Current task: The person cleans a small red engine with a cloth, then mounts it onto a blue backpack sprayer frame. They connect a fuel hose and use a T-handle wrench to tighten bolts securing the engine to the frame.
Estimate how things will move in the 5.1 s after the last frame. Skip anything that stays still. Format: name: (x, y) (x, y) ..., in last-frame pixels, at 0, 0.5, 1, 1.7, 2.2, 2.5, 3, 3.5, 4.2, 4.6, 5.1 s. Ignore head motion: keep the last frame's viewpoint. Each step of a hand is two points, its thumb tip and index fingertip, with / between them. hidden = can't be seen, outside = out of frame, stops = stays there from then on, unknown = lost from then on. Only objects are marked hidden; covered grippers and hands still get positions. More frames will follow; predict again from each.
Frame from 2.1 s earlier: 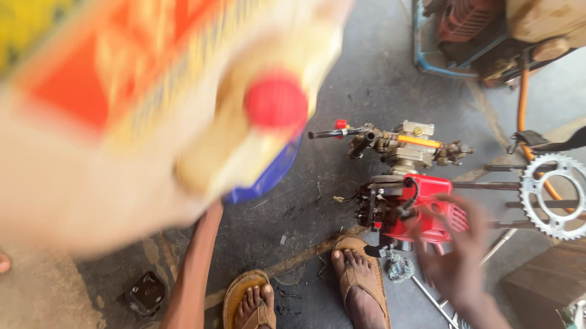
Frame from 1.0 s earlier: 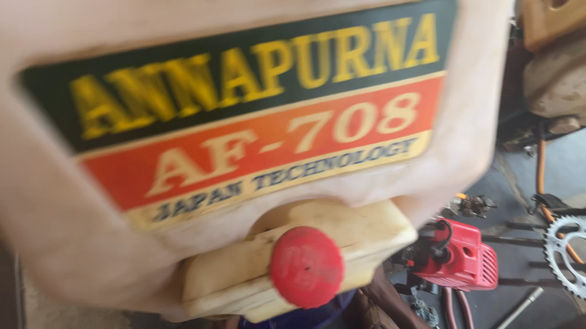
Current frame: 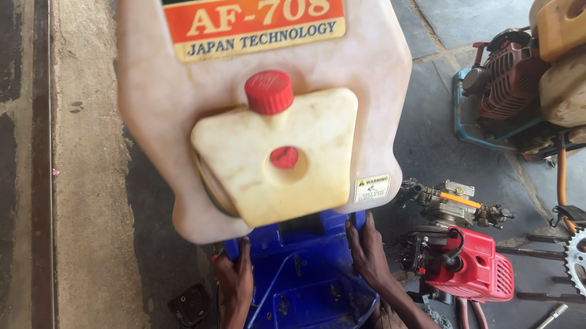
white backpack sprayer with blue frame: (275, 174) (285, 145) (279, 156) (290, 172) (279, 169) stops
small red engine with pump: (458, 249) (458, 249) (458, 249) (458, 249) (458, 249) (458, 249) (466, 239) (473, 247) (544, 267) (534, 249) (380, 221)
left hand: (246, 240)/(251, 262) (247, 210)/(247, 222) (254, 225)/(250, 225) (264, 246)/(264, 249) (250, 239)/(234, 236) outside/(425, 321) (461, 263)/(421, 216) (468, 278)/(436, 238) (573, 328)/(506, 237) outside/(531, 208) (401, 244)/(356, 210)
right hand: (350, 224)/(352, 217) (351, 231)/(354, 221) (367, 225)/(363, 208) (385, 248)/(367, 246) (402, 302)/(398, 272) (551, 284)/(540, 266) (514, 253)/(485, 248) (533, 270)/(498, 259) outside/(574, 279) (584, 287)/(534, 253) (469, 204)/(424, 197)

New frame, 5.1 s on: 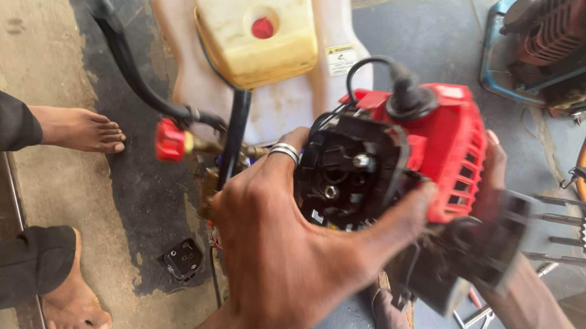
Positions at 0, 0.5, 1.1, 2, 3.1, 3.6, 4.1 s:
small red engine with pump: (389, 169) (345, 141) (340, 144) (342, 141) (348, 143) (351, 138) (324, 146)
left hand: (422, 196)/(361, 152) (311, 136)/(297, 138) (321, 145)/(298, 147) (233, 152)/(217, 162) (248, 167)/(224, 173) (234, 177)/(232, 169) (256, 166)/(246, 153)
right hand: (498, 149)/(443, 142) (429, 85)/(377, 97) (401, 86)/(363, 107) (398, 92)/(363, 104) (403, 93)/(395, 102) (392, 83)/(372, 90) (358, 92)/(342, 103)

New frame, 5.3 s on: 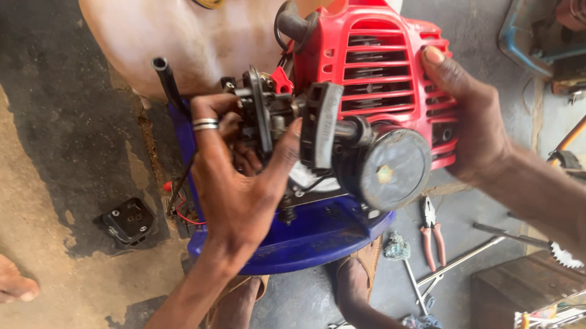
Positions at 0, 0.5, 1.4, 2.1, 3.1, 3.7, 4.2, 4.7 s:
small red engine with pump: (353, 119) (347, 106) (346, 108) (348, 93) (340, 95) (345, 98) (343, 97) (307, 93)
left hand: (298, 122)/(249, 106) (288, 125)/(240, 101) (289, 127)/(254, 97) (192, 74)/(189, 75) (217, 112)/(210, 115) (153, 103)/(141, 85) (209, 129)/(208, 118) (168, 108)/(177, 108)
right hand: (438, 46)/(379, 58) (441, 42)/(383, 56) (425, 53)/(389, 60) (424, 27)/(378, 39) (407, 29)/(374, 38) (412, 29)/(376, 40) (406, 32)/(376, 31) (369, 20)/(342, 25)

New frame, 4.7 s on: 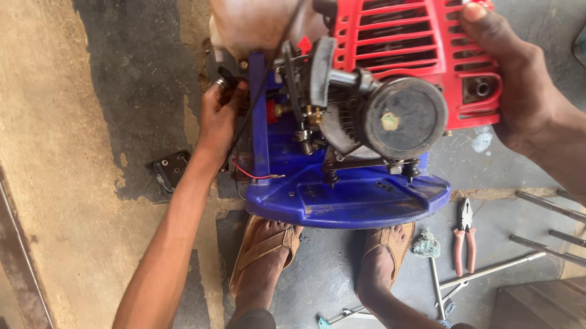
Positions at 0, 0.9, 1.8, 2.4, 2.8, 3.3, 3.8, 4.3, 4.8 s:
small red engine with pump: (389, 78) (394, 97) (380, 112) (383, 109) (379, 106) (372, 106) (369, 108) (376, 104) (374, 99)
left hand: (243, 86)/(249, 88) (319, 101)/(309, 102) (320, 103)/(292, 106) (319, 99)/(294, 99) (315, 100)/(294, 102) (309, 97)/(288, 100) (310, 96)/(287, 98) (367, 233)/(324, 139) (364, 208)/(346, 147)
right hand: (476, 9)/(434, 18) (466, 55)/(423, 61) (448, 72)/(407, 87) (448, 73)/(409, 84) (444, 70)/(400, 83) (437, 71)/(394, 88) (436, 75)/(395, 91) (436, 70)/(414, 55) (426, 42)/(403, 45)

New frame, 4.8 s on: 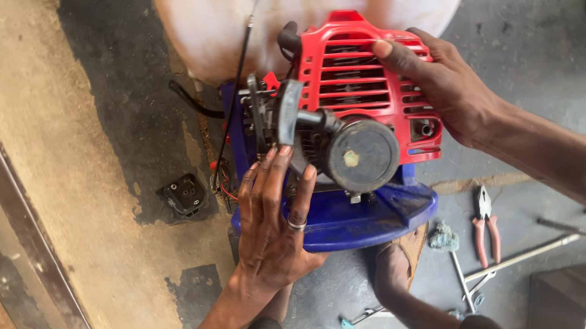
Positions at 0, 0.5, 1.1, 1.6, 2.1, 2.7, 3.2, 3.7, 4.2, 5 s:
small red engine with pump: (348, 110) (350, 105) (358, 100) (354, 99) (353, 106) (346, 104) (343, 104) (344, 103) (343, 104) (344, 99)
left hand: (349, 223)/(309, 173) (337, 237)/(262, 130) (317, 93)/(293, 81) (296, 91)/(284, 82) (292, 102)/(279, 95) (175, 175)/(175, 164) (182, 175)/(185, 170) (183, 188)/(198, 179) (150, 190)/(148, 182) (179, 181)/(171, 180)
right hand: (388, 49)/(375, 48) (392, 59)/(378, 58) (408, 63)/(402, 43) (403, 47)/(389, 30) (400, 47)/(387, 30) (392, 73)/(405, 30) (402, 81)/(404, 42) (402, 81)/(400, 43) (394, 76)/(395, 35) (398, 81)/(397, 41)

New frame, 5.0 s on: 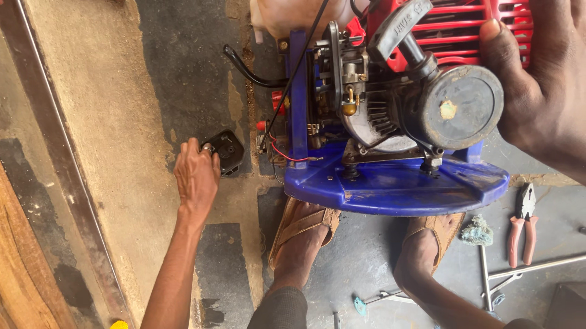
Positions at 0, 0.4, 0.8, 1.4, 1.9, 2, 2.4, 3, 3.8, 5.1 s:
small red engine with pump: (417, 75) (426, 69) (488, 136) (488, 136) (488, 136) (488, 136) (469, 65) (436, 66) (447, 62) (440, 90)
small metal bolt: hidden (211, 157) (231, 300) hidden (409, 213) (424, 203) (443, 198) (444, 194) (454, 198) hidden
left hand: (213, 157)/(205, 156) (220, 161)/(216, 160) (229, 306)/(224, 293) unknown
right hand: (500, 51)/(507, 5) (533, 30)/outside (579, 139)/outside unknown

